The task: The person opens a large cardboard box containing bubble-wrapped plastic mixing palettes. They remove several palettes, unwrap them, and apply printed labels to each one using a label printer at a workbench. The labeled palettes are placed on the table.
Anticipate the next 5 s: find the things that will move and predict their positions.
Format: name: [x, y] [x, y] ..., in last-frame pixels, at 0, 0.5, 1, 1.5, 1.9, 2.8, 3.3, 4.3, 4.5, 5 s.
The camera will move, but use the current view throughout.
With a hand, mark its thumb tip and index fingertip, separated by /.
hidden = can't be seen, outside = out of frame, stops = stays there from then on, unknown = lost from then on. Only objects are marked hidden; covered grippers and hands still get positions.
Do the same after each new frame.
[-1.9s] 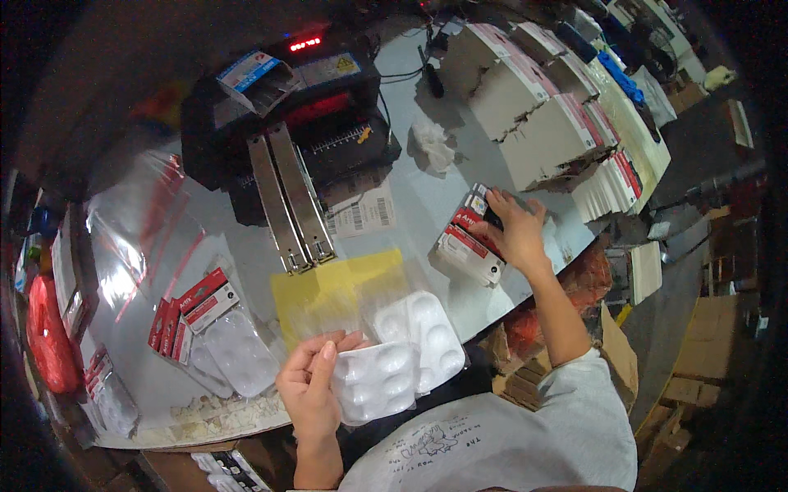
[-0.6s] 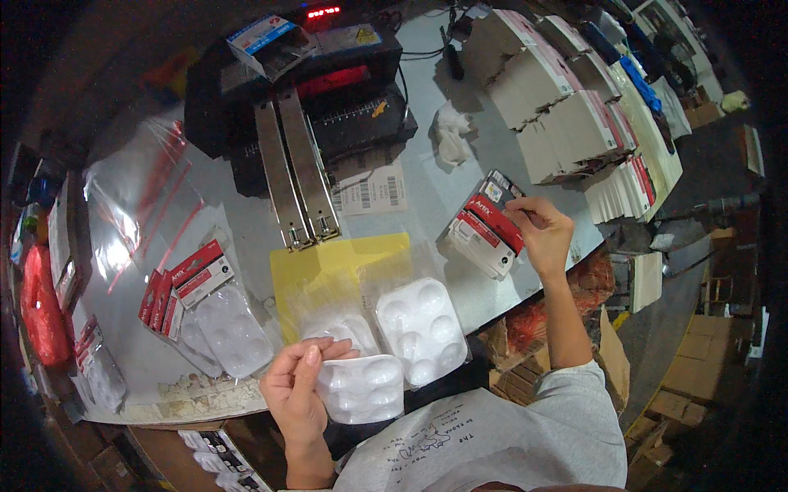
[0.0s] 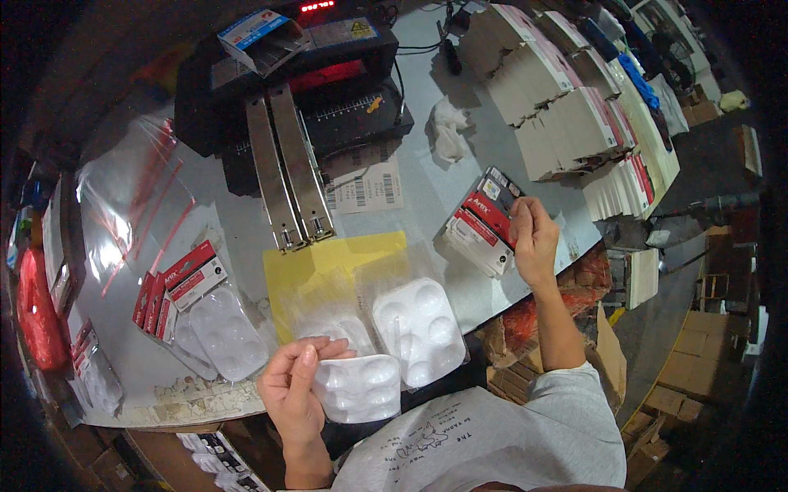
bagged white palette: [357, 387] [361, 386] [364, 377] [357, 383] [345, 370] [335, 322] [277, 349] [224, 350] stops
bagged white palette: [336, 332] [336, 332] [336, 332] [336, 332] [336, 332] [336, 332] [336, 332] [368, 392] [367, 381] [345, 362]
red Artix header card: [491, 218] [489, 216] [429, 276] [350, 307] [314, 293] [290, 239] [232, 269] [177, 296] stops
red Artix header card: hidden hidden hidden hidden hidden hidden hidden [373, 302] [370, 307] [329, 286]
left hand: [307, 351]/[320, 345] [313, 345]/[326, 337] [344, 336]/[355, 320] [337, 338]/[341, 339] [287, 330]/[305, 328] [274, 274]/[287, 278] [213, 311]/[217, 303] [338, 349]/[350, 342] [337, 340]/[345, 342] [291, 327]/[304, 324]
right hand: [521, 206]/[513, 212] [481, 229]/[513, 185] [432, 298]/[425, 246] [387, 330]/[372, 295] [393, 304]/[389, 308] [356, 242]/[359, 257] [464, 213]/[471, 180] [378, 324]/[382, 281] [367, 326]/[377, 296] [394, 304]/[396, 310]

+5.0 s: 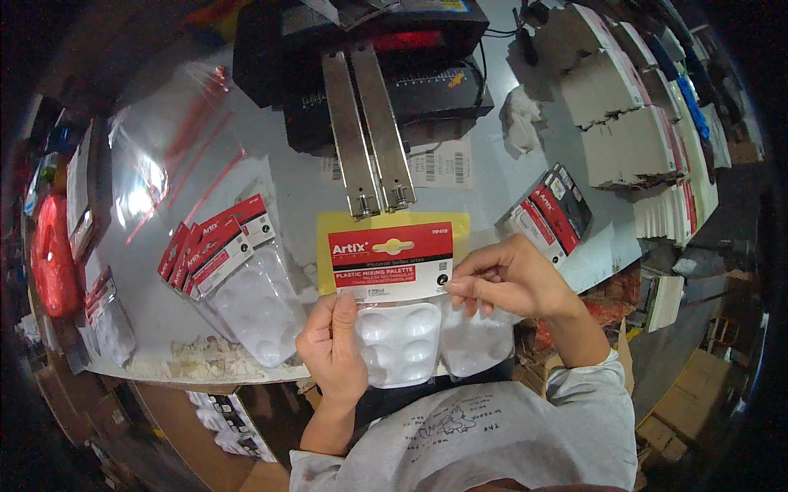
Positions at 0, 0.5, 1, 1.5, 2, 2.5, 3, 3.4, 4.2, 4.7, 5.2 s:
bagged white palette: [398, 343] [391, 291] [293, 315] [252, 321] stops
bagged white palette: [478, 338] [478, 338] [478, 338] [469, 322] [419, 350] [404, 339] [398, 324] [390, 288] [294, 290] stops
bagged white palette: hidden [398, 355] [398, 355] [398, 355] [398, 355] [398, 355] [398, 355] [398, 355] [387, 360] [353, 383] [409, 371]
red Artix header card: [392, 261] [364, 199] [257, 233] [213, 252] stops
red Artix header card: hidden hidden hidden [563, 220] [432, 272] [394, 253] [377, 232] [364, 196] [263, 224] stops
red Artix header card: hidden hidden hidden hidden hidden hidden hidden hidden [550, 206] [553, 249] [427, 293]
left hand: [344, 300]/[355, 297] [328, 226]/[333, 240] [239, 271]/[235, 261] [426, 294]/[414, 287] [393, 302]/[396, 302] [353, 286]/[363, 286] [337, 264]/[343, 263] [326, 233]/[337, 239] [359, 311]/[347, 305] [352, 327]/[339, 324] [393, 319]/[394, 320]
right hand: [457, 289]/[455, 294] [423, 211]/[421, 227] [528, 197]/[553, 162] [539, 230]/[551, 194] [423, 299]/[437, 253] [453, 281]/[455, 283] [434, 248]/[434, 270] [423, 218]/[418, 228] [537, 212]/[554, 183] [529, 247]/[537, 196] [427, 310]/[439, 277]

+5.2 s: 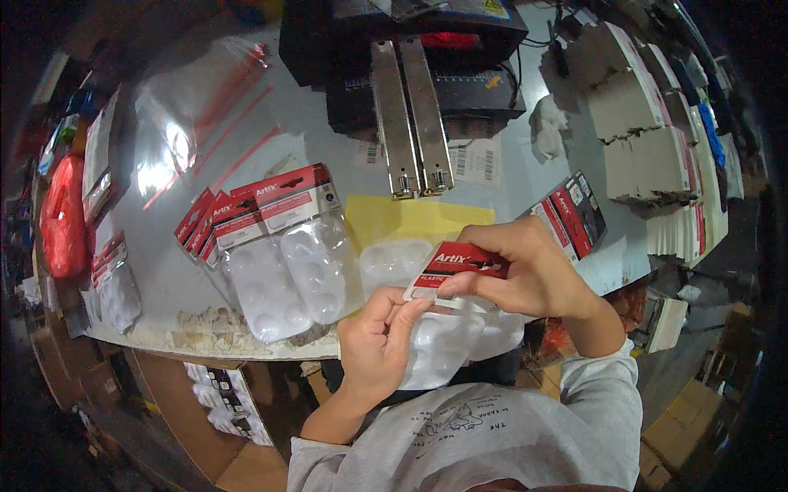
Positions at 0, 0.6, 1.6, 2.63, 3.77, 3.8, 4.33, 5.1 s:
bagged white palette: [436, 348] [427, 330] [303, 279] [242, 278] stops
bagged white palette: [392, 266] [392, 266] [392, 266] [404, 294] [420, 344] [419, 344] [420, 310] [275, 282]
red Artix header card: [457, 274] [422, 244] [273, 198] [219, 216] stops
red Artix header card: hidden hidden hidden [569, 216] [412, 256] [412, 256] [407, 226] [264, 214]
bunch of labeled palette packs: [199, 234] [199, 234] [200, 235] [164, 269] stops
left hand: [415, 303]/[415, 304] [369, 279]/[387, 285] [276, 242]/[242, 216] [363, 251]/[351, 250] [370, 288]/[383, 292] [368, 287]/[381, 290] [362, 249]/[374, 254] [268, 251]/[243, 235]
right hand: [453, 293]/[466, 263] [480, 270]/[473, 280] [581, 200]/[584, 195] [551, 220]/[572, 195] [468, 267]/[467, 268] [469, 278]/[464, 283] [461, 246]/[463, 263] [548, 240]/[590, 193]

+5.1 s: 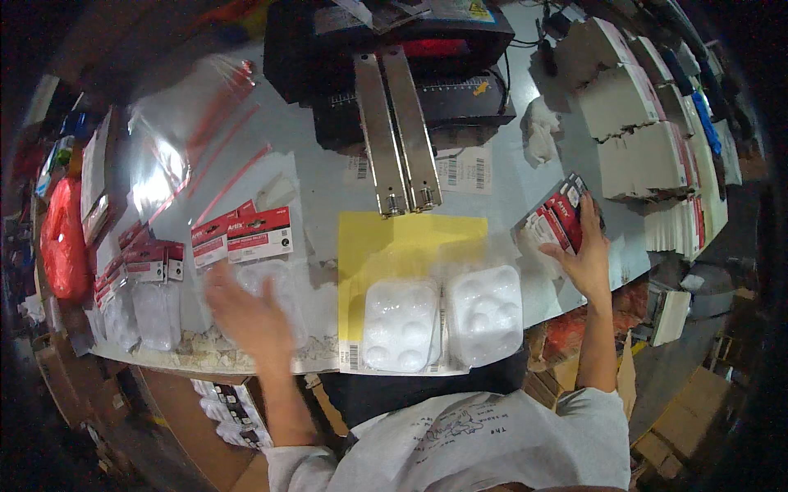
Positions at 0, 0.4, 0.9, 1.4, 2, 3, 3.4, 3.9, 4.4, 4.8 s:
bagged white palette: [399, 325] [402, 327] [430, 340] [411, 332] [409, 289] [285, 295] [285, 295] [285, 295] hidden hidden
bagged white palette: hidden hidden hidden hidden [410, 351] [407, 321] [411, 323] [411, 342] [428, 359] [419, 339]
red Artix header card: hidden [575, 210] [467, 268] [420, 258] [387, 200] [266, 231] [266, 231] [266, 231] hidden hidden
red Artix header card: hidden hidden hidden hidden hidden [561, 212] [564, 214] [582, 212] [452, 292] [416, 264]
left hand: [265, 271]/[239, 257] [368, 277]/[363, 282] [409, 304]/[411, 297] [370, 287]/[375, 286] [351, 231]/[359, 240] [376, 284]/[357, 283] [373, 281]/[358, 284] [371, 294]/[375, 281] [414, 310]/[415, 313] [372, 291]/[383, 296]
right hand: [544, 244]/[585, 194] [555, 226]/[588, 187] [458, 295]/[468, 254] [465, 269]/[474, 254] [448, 217]/[443, 229] [546, 236]/[588, 190] [545, 242]/[590, 187] [570, 221]/[588, 196] [454, 306]/[460, 278] [470, 290]/[474, 276]

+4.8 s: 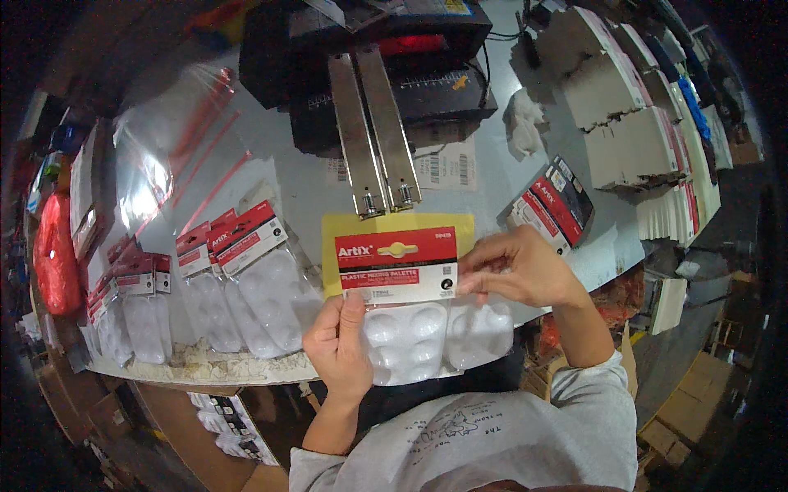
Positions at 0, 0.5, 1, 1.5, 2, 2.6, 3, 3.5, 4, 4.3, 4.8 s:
bagged white palette: [405, 343] [404, 322] [403, 314] [390, 294] [283, 302] [283, 302] [283, 302] [283, 302] [283, 302] [283, 302] hidden
bagged white palette: hidden hidden hidden hidden [393, 321] [389, 326] [396, 346] [426, 350] [410, 343] [399, 306] [316, 307]
red Artix header card: [396, 264] [382, 236] [381, 233] [365, 210] [261, 234] [261, 234] [261, 234] [261, 234] [261, 234] [261, 234] hidden
red Artix header card: hidden hidden hidden hidden hidden hidden [559, 196] [449, 279] [405, 262] [375, 217] [281, 228]
left hand: [356, 295]/[368, 300] [342, 268]/[355, 269] [341, 264]/[351, 262] [323, 246]/[324, 241] [350, 289]/[329, 277] [345, 287]/[339, 292] [345, 301]/[356, 289] [406, 305]/[408, 310] [360, 297]/[371, 308] [338, 250]/[348, 258] [262, 268]/[254, 255]
right hand: [458, 289]/[462, 274] [442, 250]/[439, 266] [440, 242]/[439, 258] [464, 183]/[465, 193] [540, 118]/[536, 106] [559, 173]/[566, 121] [541, 209]/[570, 175] [442, 297]/[451, 265] [465, 287]/[463, 290] [432, 227]/[428, 241] [527, 192]/[549, 163]

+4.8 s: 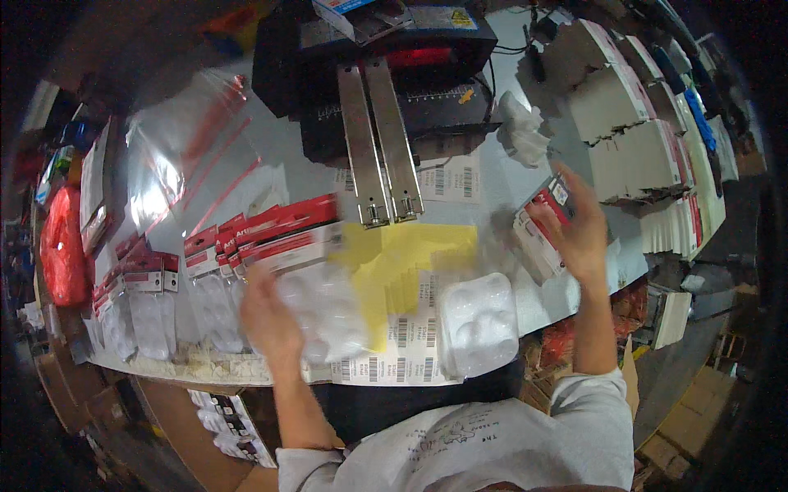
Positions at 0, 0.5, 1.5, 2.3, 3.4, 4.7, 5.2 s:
bagged white palette: [320, 311] [330, 294] hidden hidden hidden hidden hidden
bagged white palette: [478, 323] [466, 330] [406, 342] [352, 283] [282, 303] stops
bagged white palette: hidden hidden [475, 332] [475, 332] [428, 353] [325, 313] [312, 309]
bagged white palette: hidden hidden hidden hidden [479, 340] [479, 340] [467, 316]
red Artix header card: [289, 234] [305, 229] [305, 229] hidden hidden hidden hidden
red Artix header card: hidden [568, 236] [399, 257] [302, 226] [242, 244] stops
red Artix header card: hidden hidden hidden [552, 214] [443, 286] [305, 232] [289, 240]
left hand: [269, 272]/[262, 259] [423, 300]/[416, 293] [352, 290]/[363, 293] [348, 279]/[317, 249] [408, 311]/[410, 315] [263, 260]/[268, 248] [434, 287]/[419, 290]
right hand: [530, 205]/[552, 176] [552, 240]/[555, 206] [449, 280]/[449, 294] [540, 226]/[577, 189] [431, 310]/[443, 271] [519, 208]/[529, 181] [546, 229]/[562, 203]

